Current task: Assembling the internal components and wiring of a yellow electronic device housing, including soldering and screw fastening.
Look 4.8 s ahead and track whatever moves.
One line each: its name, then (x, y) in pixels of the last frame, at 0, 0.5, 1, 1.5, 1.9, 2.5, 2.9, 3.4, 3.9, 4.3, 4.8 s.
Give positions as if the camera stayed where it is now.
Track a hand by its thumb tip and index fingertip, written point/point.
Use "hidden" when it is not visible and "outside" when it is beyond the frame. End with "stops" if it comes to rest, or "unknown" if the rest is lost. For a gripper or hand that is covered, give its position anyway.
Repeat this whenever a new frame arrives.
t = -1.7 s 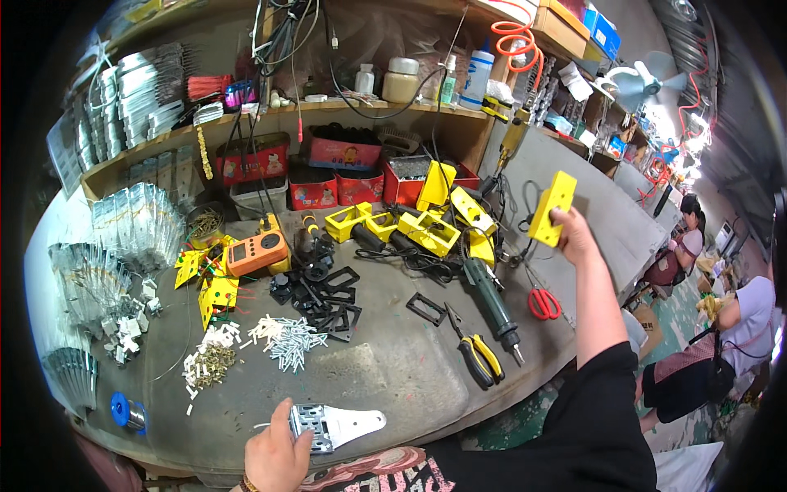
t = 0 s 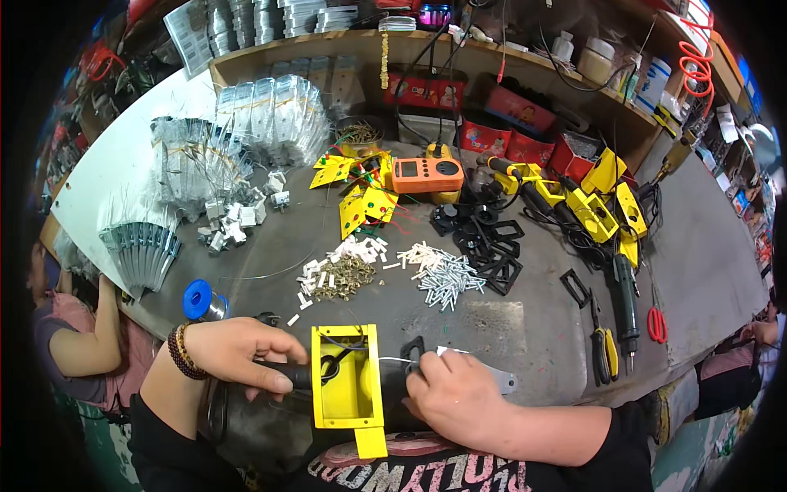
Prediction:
yellow housing with black handle and cord: (347, 379) (359, 360) (375, 363) (396, 366) (400, 367) (414, 371) (423, 373) (425, 369) (435, 361) (440, 360) (449, 355)
metal heating plate with perforated bracket: (482, 375) (493, 378) (493, 383) (500, 385) (480, 389) (446, 395) (449, 384) (462, 370) (443, 380) stops
black plastic spacer frame: (413, 353) (413, 348) hidden hidden hidden hidden (426, 379) (421, 378) stops
left hand: (287, 390)/(297, 369) (322, 371)/(330, 350) (373, 387)/(374, 361) (385, 376)/(383, 359) (386, 373)/(383, 363) (393, 372)/(394, 361) (403, 378)/(403, 370) (398, 377)/(394, 375) (404, 387)/(403, 360) (419, 414)/(434, 345) (420, 406)/(434, 333)
right hand: (415, 397)/(427, 388) (405, 380)/(402, 368) (413, 373)/(407, 362) (414, 366)/(412, 364) (414, 369)/(412, 367) (428, 416)/(424, 353) (448, 411)/(443, 335) (460, 299)/(457, 295) (454, 356)/(454, 347) (457, 355)/(454, 347) (444, 359)/(445, 351)

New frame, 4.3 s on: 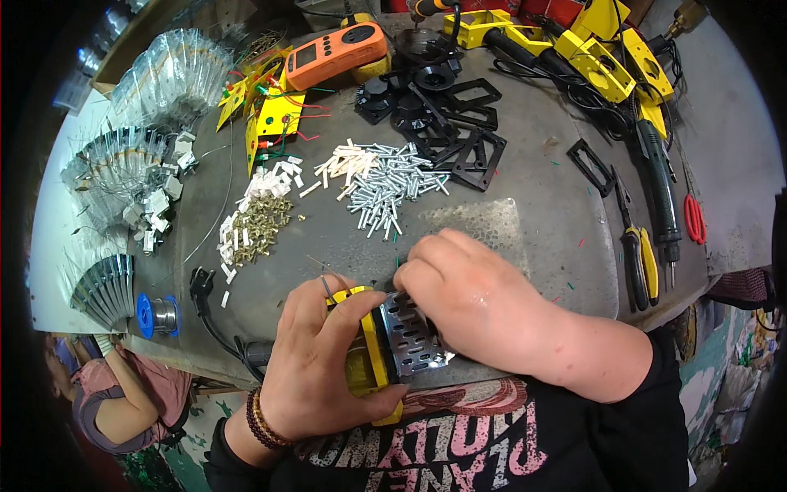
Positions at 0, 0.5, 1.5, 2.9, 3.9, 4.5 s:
yellow housing with black handle and cord: (366, 351) (368, 347) (371, 344) (398, 389) stops
metal heating plate with perforated bracket: (418, 335) (414, 344) (421, 334) (453, 321) (456, 303) (454, 304)
black plastic spacer frame: (384, 341) (384, 338) (389, 325) (411, 353) (412, 348) hidden
left hand: (389, 387)/(379, 299) (389, 375)/(372, 285) (405, 366)/(365, 227) (398, 321)/(415, 269) (407, 320)/(419, 280) (411, 327)/(415, 285)
right hand: (424, 300)/(417, 289) (402, 314)/(400, 304) (408, 299)/(391, 293) (472, 375)/(451, 361) (444, 369)/(431, 362) (441, 369)/(422, 367)

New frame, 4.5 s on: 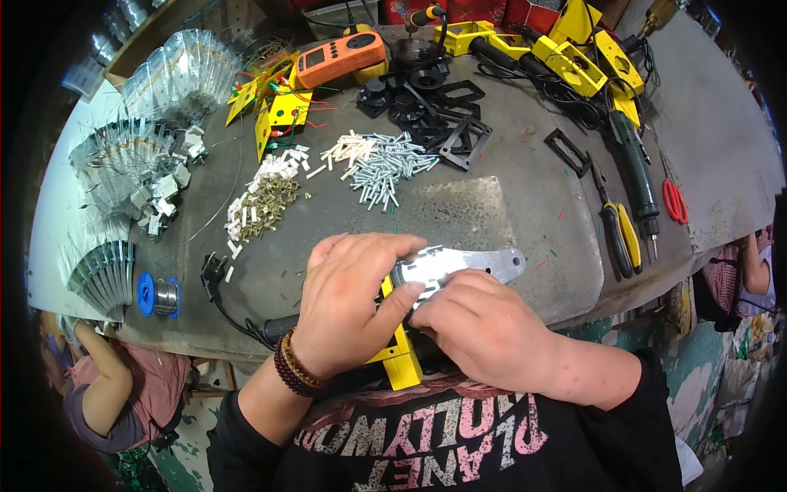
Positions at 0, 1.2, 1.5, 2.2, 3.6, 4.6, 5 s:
metal heating plate with perforated bracket: (449, 268) (456, 279) (461, 280) (457, 282) (463, 292) stops
dark green electric screwdriver: (635, 172) (654, 250) (567, 276) (560, 272) (554, 225) (546, 223) (544, 222)
left hand: (409, 288)/(413, 246) (403, 297)/(414, 253) (410, 300)/(420, 254) (405, 300)/(418, 252) (410, 305)/(409, 237) (409, 306)/(408, 234) (407, 306)/(405, 227)
right hand: (439, 329)/(422, 321) (715, 229)/(670, 188) (626, 245)/(598, 221) (623, 244)/(595, 219) (615, 203)/(590, 171) (605, 205)/(582, 178) (598, 204)/(577, 184)

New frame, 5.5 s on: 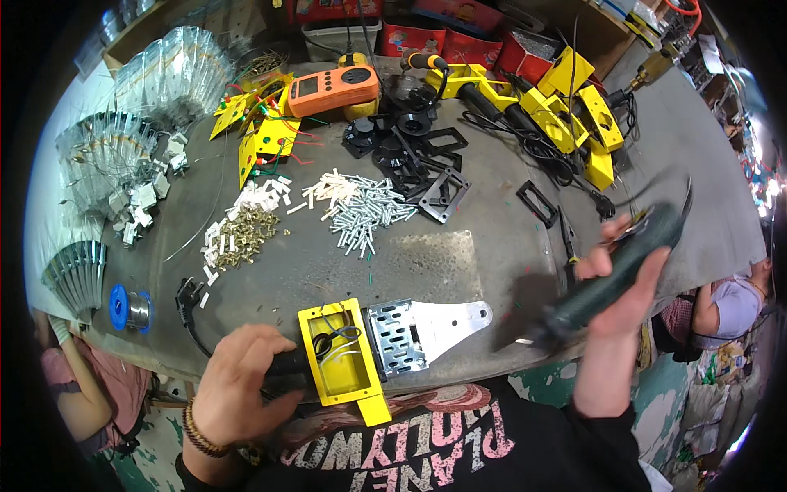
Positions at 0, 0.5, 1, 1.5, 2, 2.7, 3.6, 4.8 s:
yellow housing with black handle and cord: (341, 354) (330, 350) (333, 349) (333, 349) (333, 349) (345, 354) (353, 366) (344, 342)
metal heating plate with perforated bracket: (424, 331) (412, 329) (389, 348) (389, 348) (389, 348) (391, 354) (399, 328) (409, 319)
black plastic spacer frame: (373, 343) (364, 341) (367, 343) (367, 343) (367, 343) (367, 356) (369, 356) (362, 330)
dark green electric screwdriver: (609, 280) (590, 239) stops
silver screw: hidden hidden hidden (299, 228) (292, 246) (368, 322) hidden hidden
left hand: (290, 387)/(291, 349) (274, 371)/(268, 359) (329, 232)/(323, 223) (285, 234)/(283, 226) (287, 259)/(291, 233) (380, 382)/(369, 286) (378, 397)/(379, 316) (379, 388)/(383, 359)
right hand: (670, 255)/(625, 217) (496, 233)/(495, 219) (421, 214)/(424, 208) (389, 314)/(385, 307) (377, 320)/(373, 310) (373, 328)/(377, 317) (412, 350)/(411, 341) (399, 381)/(402, 381)

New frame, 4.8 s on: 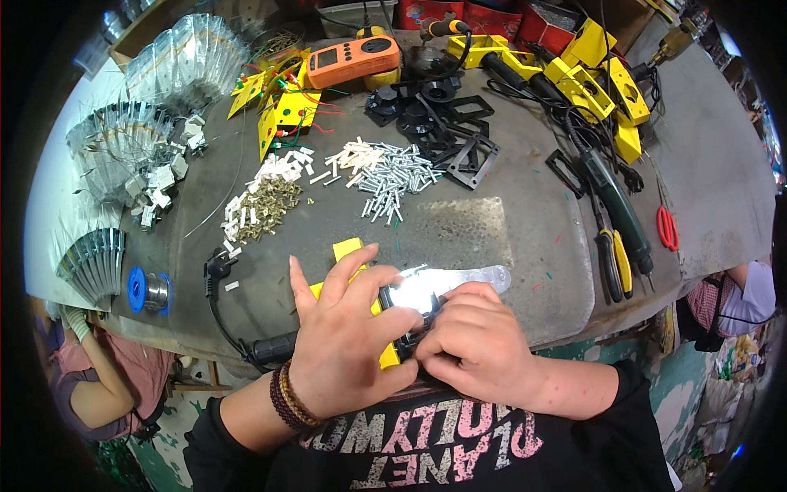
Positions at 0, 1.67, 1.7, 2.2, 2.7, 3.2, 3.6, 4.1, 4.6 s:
yellow housing with black handle and cord: (369, 314) (359, 301) (359, 302) (356, 301) (358, 302) (358, 302) (358, 302) (376, 320) (381, 334)
metal heating plate with perforated bracket: (437, 289) (446, 298) (445, 298) (447, 297) (446, 295) (446, 296) (446, 295) (445, 300) (452, 328)
black plastic spacer frame: (387, 301) (392, 304) (392, 305) (401, 341) (400, 339) (400, 342) (398, 340) (392, 317) (396, 334)
dark green electric screwdriver: (617, 212) (550, 297) (549, 297) (545, 296) (543, 297) (545, 300) (551, 299) (589, 308) (552, 271)
left hand: (404, 362)/(409, 330) (410, 355)/(402, 348) (410, 355)/(402, 347) (408, 353)/(403, 323) (408, 355)/(400, 316) (411, 353)/(404, 315) (413, 355)/(403, 309) (408, 347)/(392, 282) (410, 361)/(397, 293)
right hand: (426, 355)/(429, 354) (601, 270)/(578, 242) (601, 270)/(578, 242) (600, 275)/(577, 255) (595, 278)/(572, 256) (595, 289)/(575, 251) (605, 303)/(583, 245) (656, 364)/(656, 306) (620, 255)/(597, 216)

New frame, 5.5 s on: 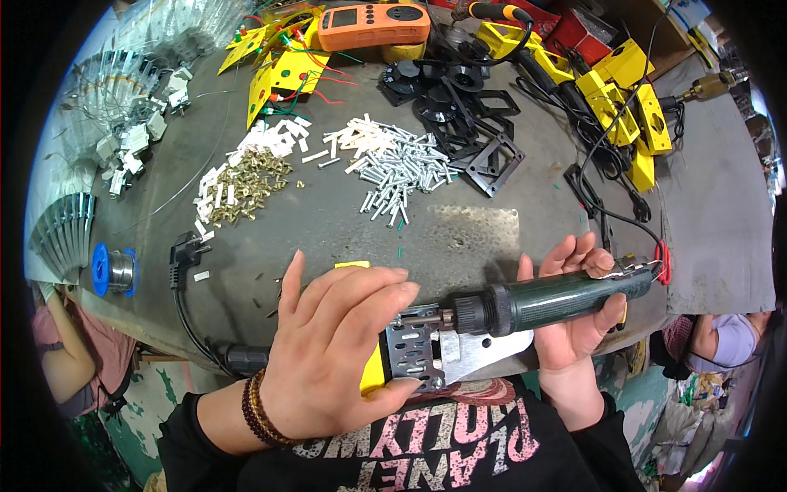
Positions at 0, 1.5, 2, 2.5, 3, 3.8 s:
yellow housing with black handle and cord: (371, 359) (340, 349) (343, 353) (345, 339) stops
metal heating plate with perforated bracket: (449, 352) (434, 343) (441, 348) (441, 320) stops
black plastic spacer frame: (385, 354) (381, 348) (387, 350) (385, 328) stops
dark green electric screwdriver: (553, 299) (628, 347) (595, 325) (556, 338) (552, 337) (550, 341)
left hand: (401, 381)/(410, 293) (292, 389)/(284, 343) (283, 376)/(288, 343) (305, 364)/(297, 324) (312, 370)/(297, 325) (308, 365)/(293, 330)
right hand: (622, 306)/(611, 266) (676, 411)/(699, 343) (663, 326)/(653, 294) (615, 335)/(602, 303) (614, 335)/(600, 305) (609, 345)/(598, 309)

